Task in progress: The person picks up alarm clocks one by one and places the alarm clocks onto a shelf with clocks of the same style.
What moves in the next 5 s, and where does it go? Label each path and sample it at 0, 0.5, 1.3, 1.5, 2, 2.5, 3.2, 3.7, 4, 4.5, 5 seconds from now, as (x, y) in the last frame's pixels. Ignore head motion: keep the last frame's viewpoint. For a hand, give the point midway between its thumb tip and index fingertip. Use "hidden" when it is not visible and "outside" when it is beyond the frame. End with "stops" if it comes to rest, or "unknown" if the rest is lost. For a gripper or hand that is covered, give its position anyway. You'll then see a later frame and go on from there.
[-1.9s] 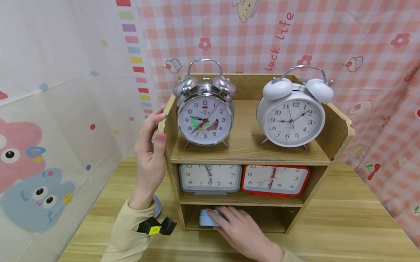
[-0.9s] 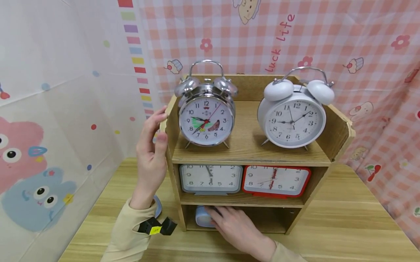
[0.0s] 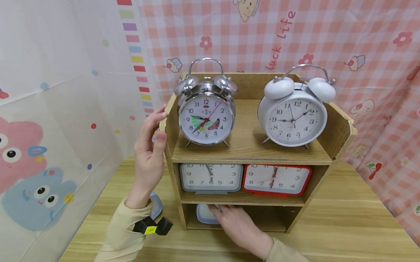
small light blue alarm clock: (152, 205) (152, 205) (152, 205) (152, 205) (152, 205) (152, 205) (152, 205) (152, 205) (153, 204) (152, 205) (155, 214)
left hand: (166, 122) (165, 122) (160, 166) (162, 175) (160, 182) (153, 188) (143, 196) (144, 198) (145, 198) (146, 199) (149, 209)
right hand: (214, 206) (209, 213) (243, 221) (273, 200) (341, 143) (324, 141) (322, 143) (323, 145) stops

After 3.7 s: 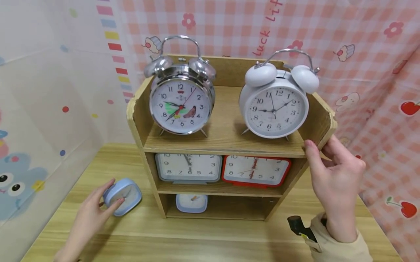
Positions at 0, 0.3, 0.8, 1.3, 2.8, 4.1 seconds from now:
small light blue alarm clock: (123, 196) (123, 197) (123, 198) (124, 208) (189, 234) (237, 218)
left hand: (122, 188) (122, 188) (123, 189) (126, 199) (192, 227) (237, 212)

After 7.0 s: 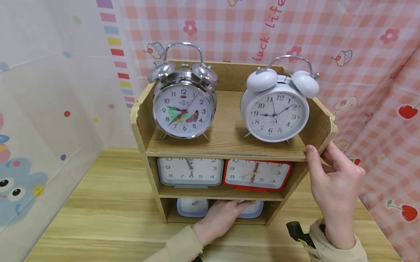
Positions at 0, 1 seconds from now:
left hand: (245, 200) (251, 207)

